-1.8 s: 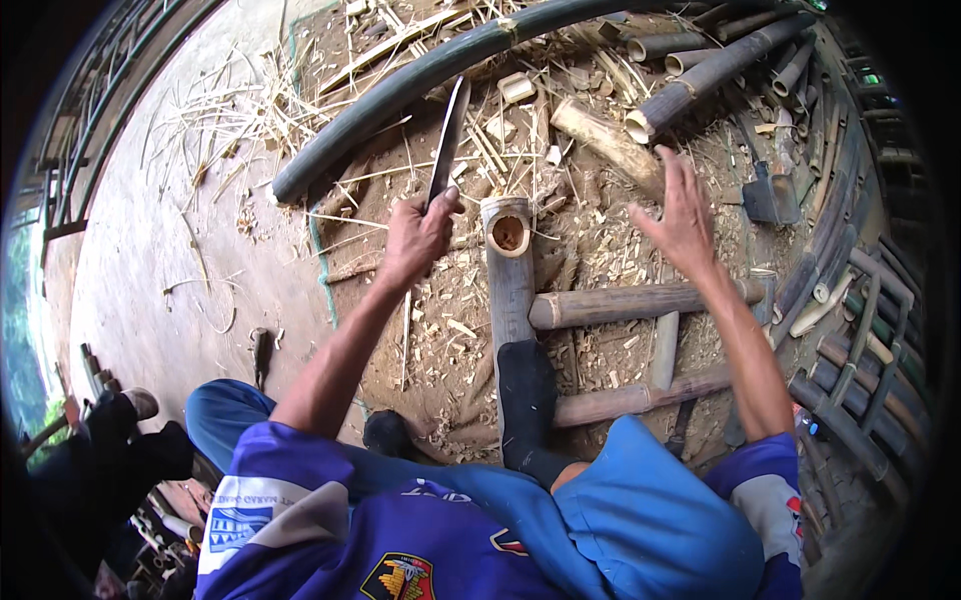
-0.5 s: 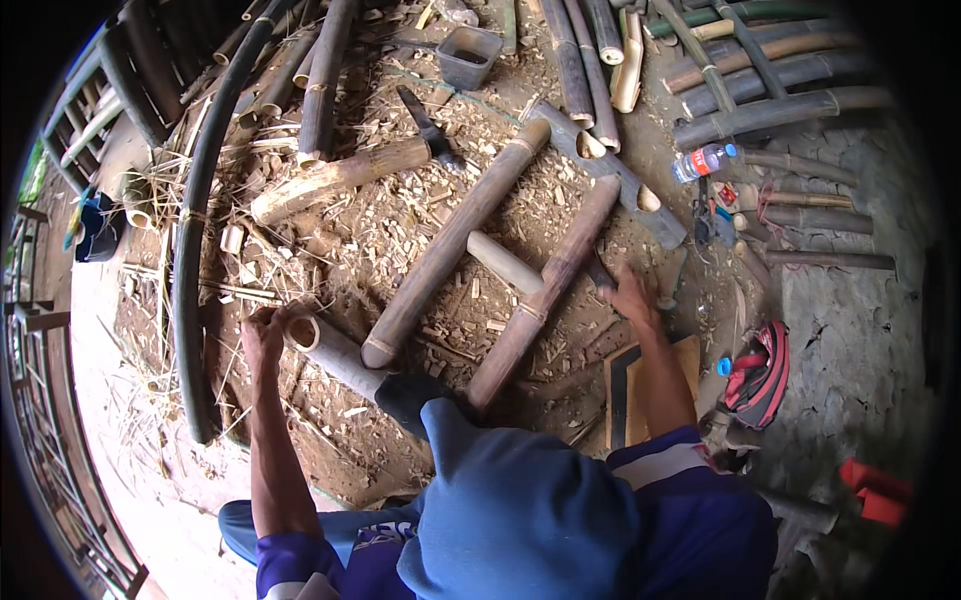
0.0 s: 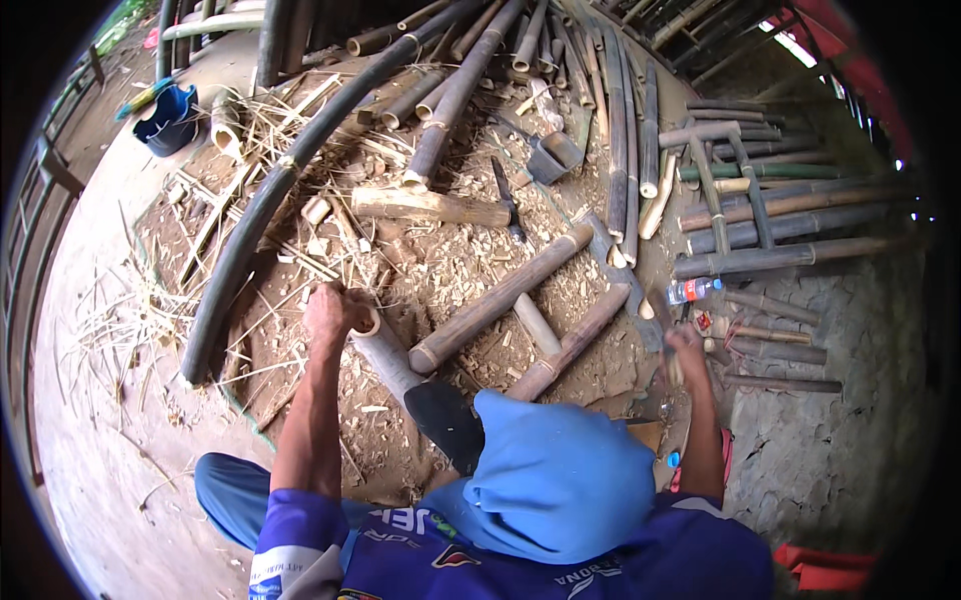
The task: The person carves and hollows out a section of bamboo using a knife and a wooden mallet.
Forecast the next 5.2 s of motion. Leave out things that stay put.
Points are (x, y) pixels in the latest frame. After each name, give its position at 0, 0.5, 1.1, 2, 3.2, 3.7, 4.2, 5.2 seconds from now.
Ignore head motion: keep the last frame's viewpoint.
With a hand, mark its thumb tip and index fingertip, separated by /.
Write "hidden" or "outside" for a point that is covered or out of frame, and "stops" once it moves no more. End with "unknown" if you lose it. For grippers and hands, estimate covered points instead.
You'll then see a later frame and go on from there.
curved carving knife with wrapped handle: (674, 360) (594, 165) (609, 188) (430, 308) (421, 375) (445, 298) (368, 389) (365, 394)
left hand: (349, 295)/(342, 295) (347, 301)/(338, 307) (350, 302)/(337, 310) (439, 313)/(446, 260) (369, 338)/(346, 320) (398, 346)/(390, 359) (349, 407)/(331, 397) (336, 400)/(334, 396)
right hand: (664, 329)/(666, 329) (585, 157)/(591, 164) (602, 168)/(595, 174) (426, 303)/(428, 293) (378, 351)/(392, 363) (416, 254)/(421, 273) (370, 337)/(360, 360) (372, 335)/(360, 357)

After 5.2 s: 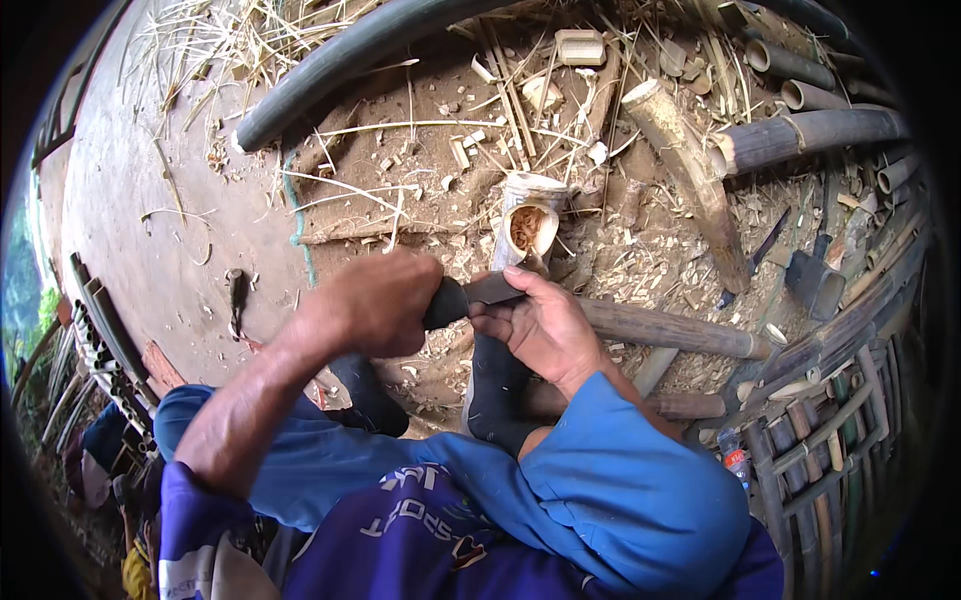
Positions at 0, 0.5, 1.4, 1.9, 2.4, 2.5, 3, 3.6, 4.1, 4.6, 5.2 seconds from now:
curved carving knife with wrapped handle: (452, 301) (491, 336) (550, 235) (500, 237) (459, 247) (547, 230) (458, 280) (542, 332) (437, 258) (445, 256) (513, 335)
left hand: (411, 323)/(415, 305) (505, 372)/(481, 336) (489, 262)/(479, 256) (467, 232)/(446, 237) (429, 277)/(415, 264) (484, 250)/(471, 255) (412, 286)/(404, 275) (546, 377)/(511, 353) (414, 281)/(408, 264) (428, 286)/(414, 255) (475, 372)/(487, 349)
right hand: (518, 270)/(482, 277) (515, 270)/(504, 287) (548, 234)/(535, 225) (531, 227)/(520, 215) (521, 227)/(503, 220) (539, 229)/(524, 217) (517, 260)/(483, 256) (544, 269)/(542, 289) (498, 225)/(477, 232) (498, 218)/(476, 221) (524, 296)/(504, 284)

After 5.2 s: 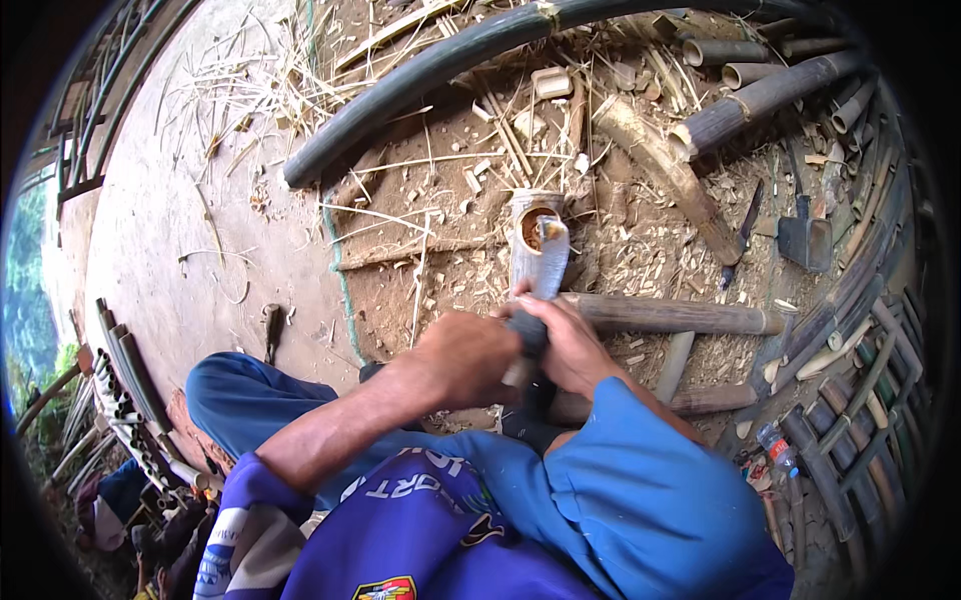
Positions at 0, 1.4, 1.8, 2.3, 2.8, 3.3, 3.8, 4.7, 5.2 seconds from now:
curved carving knife with wrapped handle: (529, 325) (586, 216) (597, 203) (613, 185) (592, 257) (589, 304) (618, 283) (536, 311) (470, 240)
left hand: (499, 361)/(507, 341) (612, 236)/(649, 164) (608, 236)/(614, 165) (587, 211)/(586, 131) (637, 260)/(624, 156) (597, 315)/(643, 230) (619, 298)/(623, 197) (523, 336)/(511, 247) (415, 248)/(421, 234)
right hand: (532, 290)/(514, 286) (610, 216)/(620, 202) (591, 206)/(598, 202) (581, 196)/(578, 177) (623, 256)/(611, 232) (583, 292)/(586, 258) (602, 290)/(583, 250) (542, 265)/(527, 270) (506, 238)/(476, 241)

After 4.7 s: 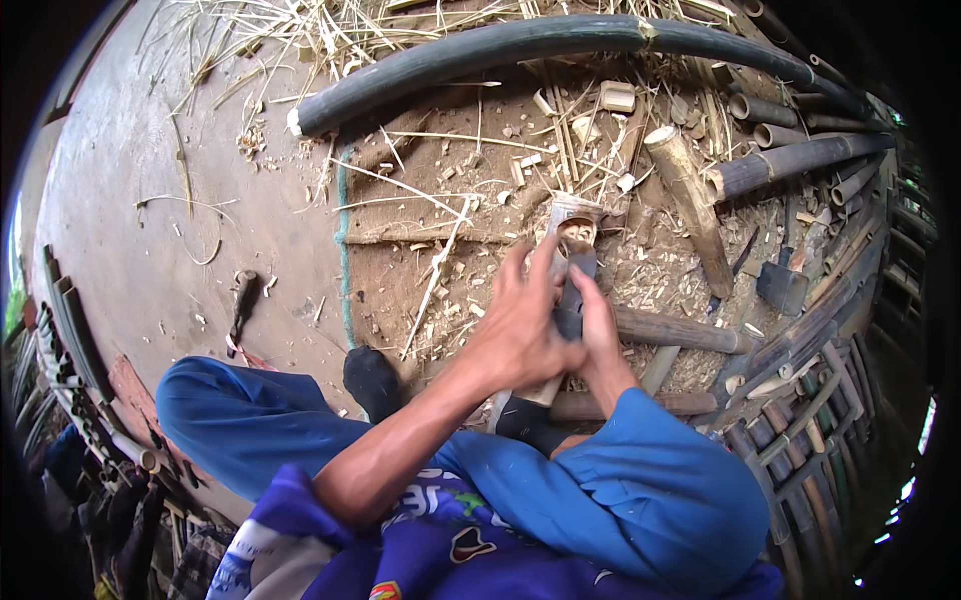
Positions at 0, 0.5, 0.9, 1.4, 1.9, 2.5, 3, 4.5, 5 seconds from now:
curved carving knife with wrapped handle: (566, 318) (517, 237) (528, 331) (484, 289) (527, 246) (556, 300) hidden hidden (612, 293)
left hand: (557, 344)/(560, 254) (460, 236)/(464, 220) (519, 369)/(493, 349) (473, 319)/(462, 292) (497, 253)/(489, 246) (527, 332)/(518, 323) (640, 302)/(689, 273) (630, 223)/(624, 144) (640, 329)/(670, 263)
right hand: (573, 272)/(554, 273) (550, 241)/(518, 237) (552, 277)/(540, 300) (531, 251)/(510, 265) (556, 228)/(533, 230) (567, 279)/(540, 272) (631, 275)/(639, 253) (608, 195)/(615, 190) (614, 305)/(610, 281)

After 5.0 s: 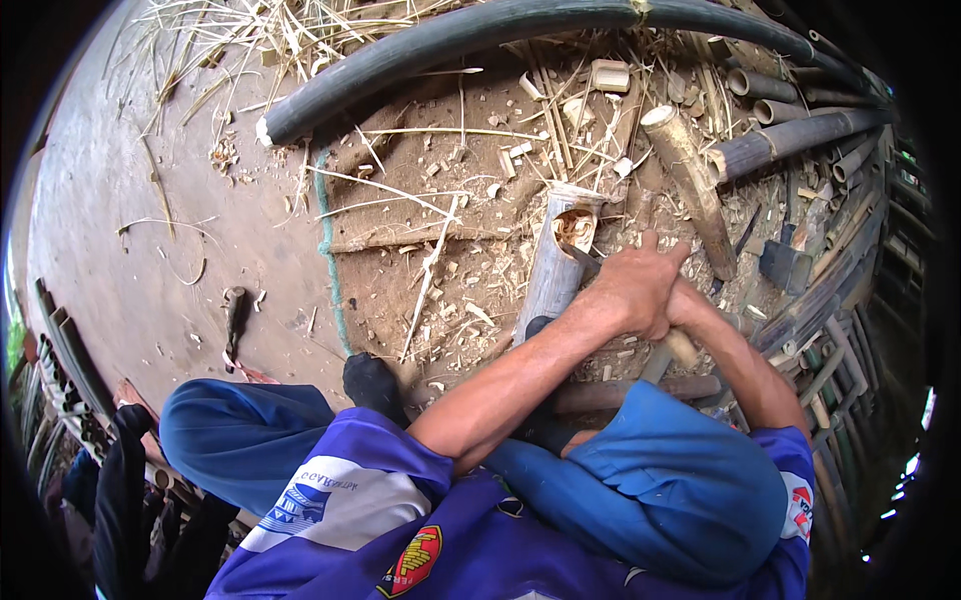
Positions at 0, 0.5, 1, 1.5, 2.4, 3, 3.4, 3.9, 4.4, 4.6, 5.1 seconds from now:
curved carving knife with wrapped handle: (616, 285) (640, 284) (586, 305) (524, 271) (642, 224) (661, 254) stops
wooden club mallet: (695, 187) (695, 187) (695, 187) (695, 187) (695, 187) (695, 187) (695, 187) (695, 187) (686, 179) (765, 267) (672, 354)
left hand: (646, 324)/(676, 253) (647, 318)/(672, 249) (582, 334)/(585, 242) (473, 287)/(461, 269) (537, 271)/(535, 211) (560, 160)/(537, 153) (552, 159)/(533, 149) (594, 153)/(566, 143) (600, 171)/(580, 159) (558, 96)/(556, 92) (244, 298)/(230, 281)
right hand: (618, 297)/(613, 271) (619, 292)/(614, 263) (588, 277)/(566, 275) (550, 256)/(522, 258) (622, 232)/(653, 211) (642, 406)/(638, 407) (593, 408)/(611, 413) (721, 296)/(727, 287) (696, 242)/(720, 214) (727, 312)/(748, 285) (649, 377)/(663, 361)

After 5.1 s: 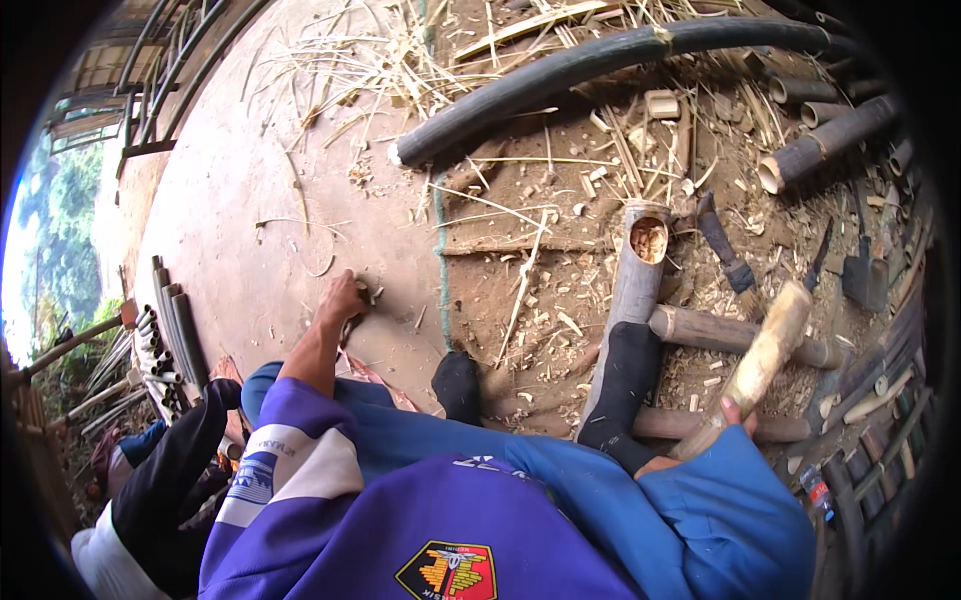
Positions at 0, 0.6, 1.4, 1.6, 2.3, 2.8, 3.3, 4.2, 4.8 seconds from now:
wooden club mallet: (754, 372) (725, 333) (814, 379) (811, 318) (807, 313) (800, 261) (787, 238) (763, 203) (617, 162)
chisel with dark handle: (353, 310) (637, 165) (717, 275) (715, 269) (715, 202) (720, 218) (687, 218) (554, 216) (580, 234)
left hand: (360, 304)/(349, 288) (528, 71)/(567, 66) (724, 289)/(716, 274) (726, 278)/(722, 260) (746, 225)/(731, 223) (733, 243)/(729, 242) (713, 258)/(717, 222) (565, 149)/(575, 160) (586, 163)/(593, 175)
right hand: (732, 401)/(749, 390) (707, 388)/(707, 353) (766, 421)/(817, 388) (759, 376)/(827, 347) (763, 382)/(830, 318) (782, 306)/(838, 245) (778, 304)/(835, 204) (775, 291)/(777, 97) (647, 257)/(532, 109)

